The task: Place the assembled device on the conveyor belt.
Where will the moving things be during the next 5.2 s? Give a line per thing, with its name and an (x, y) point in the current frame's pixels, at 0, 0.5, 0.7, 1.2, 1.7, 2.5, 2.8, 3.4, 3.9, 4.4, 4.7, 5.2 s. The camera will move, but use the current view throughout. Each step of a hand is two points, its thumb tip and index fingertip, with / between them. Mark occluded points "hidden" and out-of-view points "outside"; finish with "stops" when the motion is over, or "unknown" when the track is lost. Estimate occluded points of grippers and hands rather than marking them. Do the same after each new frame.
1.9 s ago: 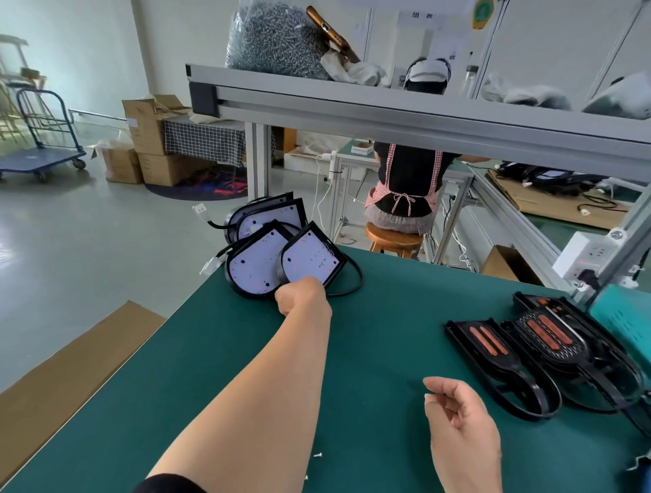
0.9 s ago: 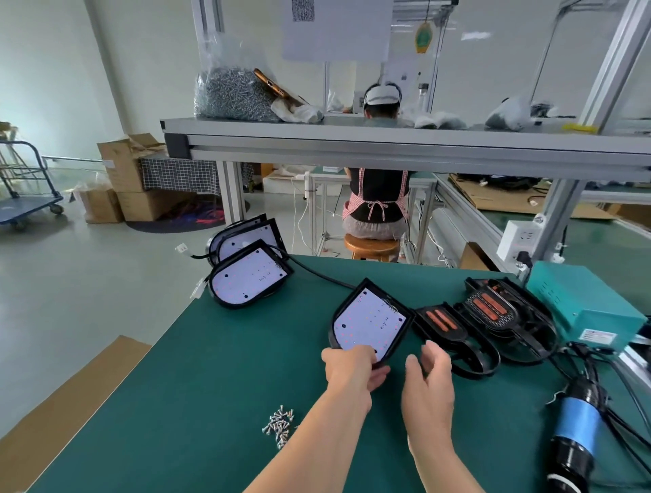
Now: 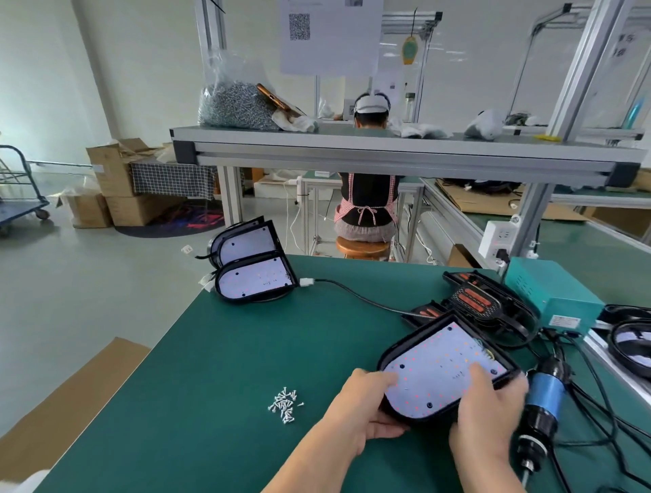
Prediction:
black device base with white LED panel and cord: (444, 369) (464, 379) (484, 396) (477, 388) (488, 337) (392, 402) (390, 397) (392, 394) (385, 398) (386, 387) (385, 386) (372, 383)
black cover frame with orange strips: (427, 314) (427, 314) (427, 314) (427, 314) (427, 314) (427, 314) (446, 320) (460, 313) (425, 340) (409, 371) (403, 370) (382, 372)
left hand: (394, 377)/(390, 382) (366, 332)/(374, 290) (387, 322)/(385, 276) (392, 311)/(384, 308) (361, 282)/(355, 295) (365, 356)/(362, 365) (362, 360)/(356, 367) (366, 357)/(363, 361) (346, 325)/(358, 357) (374, 353)/(363, 341) (378, 354)/(366, 346) (352, 353)/(356, 342)
right hand: (470, 366)/(488, 351) (504, 338)/(507, 316) (527, 339)/(512, 301) (517, 330)/(498, 293) (539, 307)/(534, 287) (404, 348)/(408, 329) (445, 330)/(453, 321) (469, 331)/(477, 333) (414, 359)/(436, 368) (393, 391)/(403, 385) (383, 381)/(403, 392) (412, 377)/(398, 375)

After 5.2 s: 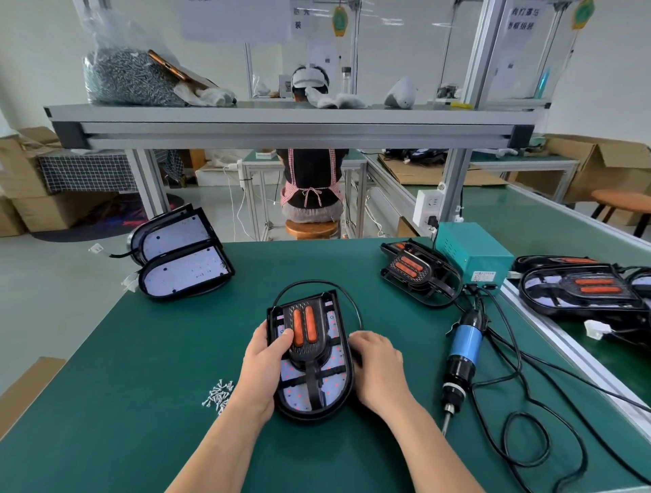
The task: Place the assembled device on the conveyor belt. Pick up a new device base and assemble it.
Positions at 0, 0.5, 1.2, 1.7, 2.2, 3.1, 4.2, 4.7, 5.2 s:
black device base with white LED panel and cord: (311, 359) (317, 335) (332, 352) stops
black cover frame with orange strips: (309, 348) (312, 325) (333, 340) stops
left hand: (289, 334)/(293, 322) (292, 319)/(301, 315) (329, 325)/(311, 321) (336, 331)/(319, 321) (283, 325)/(278, 337) (237, 384)/(240, 381) (327, 333)/(333, 328) (319, 342)/(328, 328) (321, 341)/(329, 335)
right hand: (350, 347)/(337, 348) (338, 379)/(341, 385) (360, 353)/(366, 315) (340, 347)/(359, 317) (340, 348)/(350, 320) (340, 349)/(351, 320) (348, 345)/(348, 321) (375, 332)/(383, 305) (446, 342)/(483, 337)

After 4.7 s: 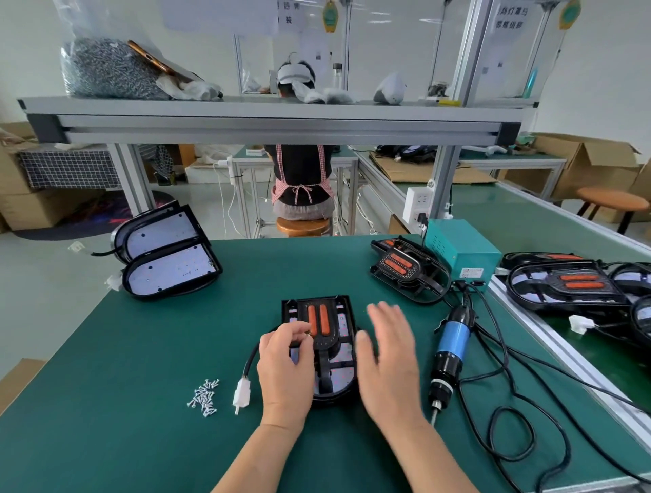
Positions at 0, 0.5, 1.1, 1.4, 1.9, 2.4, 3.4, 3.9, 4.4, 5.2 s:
blue and black electric screwdriver: (452, 345) (455, 337) (423, 330) (428, 312) (431, 327) (428, 316) (442, 317) (445, 319) (440, 327) (446, 316)
left hand: (307, 340)/(315, 326) (308, 338)/(316, 333) (307, 339)/(316, 335) (308, 340)/(317, 334) (310, 339)/(319, 335) (317, 339)/(326, 335) (338, 355)/(341, 348) (337, 361)/(344, 354) (337, 366)/(349, 361) (337, 366)/(342, 345)
right hand: (363, 329)/(371, 302) (434, 338)/(470, 332) (425, 306)/(419, 303) (447, 282)/(420, 278) (432, 292)/(420, 291) (429, 277)/(433, 288) (442, 277)/(448, 290) (441, 280)/(451, 290) (436, 292)/(443, 303) (436, 285)/(448, 293)

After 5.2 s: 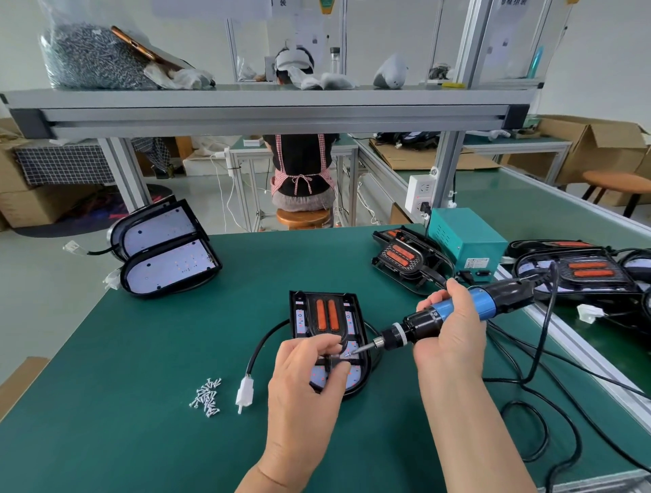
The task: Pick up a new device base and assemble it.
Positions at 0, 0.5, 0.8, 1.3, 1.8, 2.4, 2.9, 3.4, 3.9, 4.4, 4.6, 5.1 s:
black device base with white LED panel and cord: (330, 345) (332, 345) (339, 359) stops
black cover frame with orange strips: (329, 330) (331, 335) (339, 347) (339, 346) (339, 343) (336, 340) (338, 341) (337, 346) (344, 335) stops
blue and black electric screwdriver: (453, 311) (467, 268) (439, 225) (400, 228) (388, 228) (376, 225) (420, 219) (434, 320) (427, 319) (429, 318) (427, 321) (438, 317)
small silver screw: (351, 353) (362, 338) (367, 305) (355, 311) (354, 312) hidden hidden hidden hidden hidden hidden hidden
left hand: (341, 364)/(346, 344) (334, 321)/(305, 325) (339, 338)/(328, 336) (337, 338)/(327, 333) (342, 336)/(327, 332) (340, 335)/(324, 333) (340, 337)/(325, 334) (340, 334)/(321, 333) (221, 348)/(229, 352) (217, 373)/(217, 373) (215, 358)/(214, 364) (350, 357)/(364, 353)
right hand: (442, 279)/(455, 287) (449, 238)/(461, 244) (418, 203)/(433, 210) (375, 211)/(390, 213) (362, 216)/(374, 217) (351, 223)/(362, 221) (394, 205)/(408, 206) (432, 287)/(427, 294) (427, 286)/(420, 290) (427, 286)/(421, 290) (427, 286)/(421, 290) (446, 286)/(436, 291)

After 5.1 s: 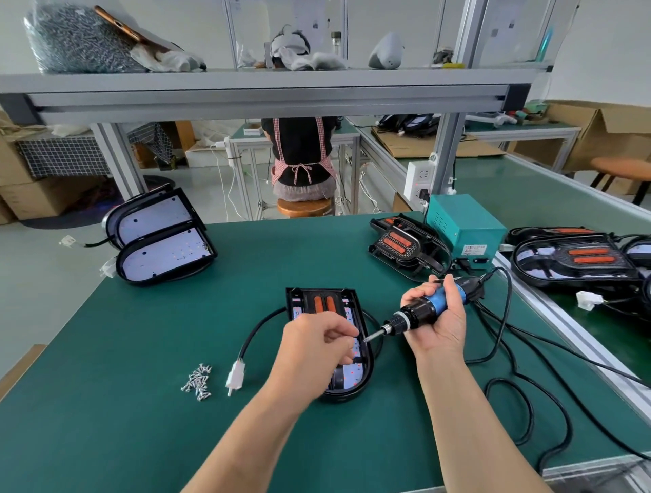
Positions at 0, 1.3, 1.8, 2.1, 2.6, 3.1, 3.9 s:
left hand: (341, 342)/(354, 338) (354, 342)/(371, 330) (354, 344)/(372, 334) (355, 343)/(372, 334) (353, 343)/(371, 334) (354, 339)/(369, 334) (362, 339)/(370, 320)

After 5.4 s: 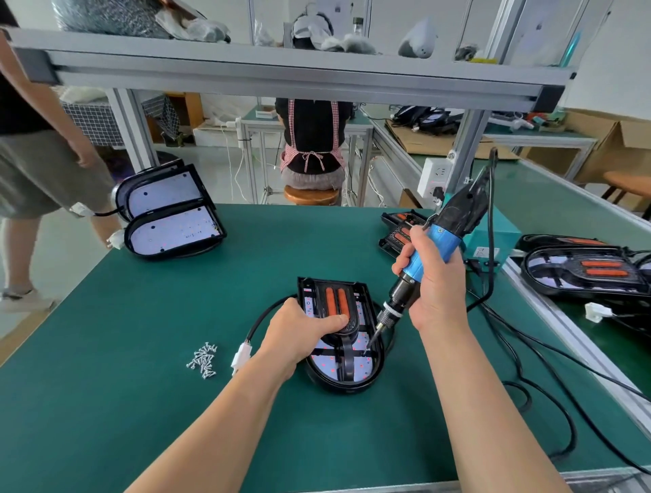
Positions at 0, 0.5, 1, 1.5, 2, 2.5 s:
blue and black electric screwdriver: (432, 251) (424, 249) (411, 247) (409, 248) (406, 248) (449, 278)
right hand: (410, 228)/(418, 236) (399, 228)/(407, 231) (382, 232)/(391, 231) (377, 241)/(390, 239) (375, 244)/(380, 233) (442, 244)/(437, 247)

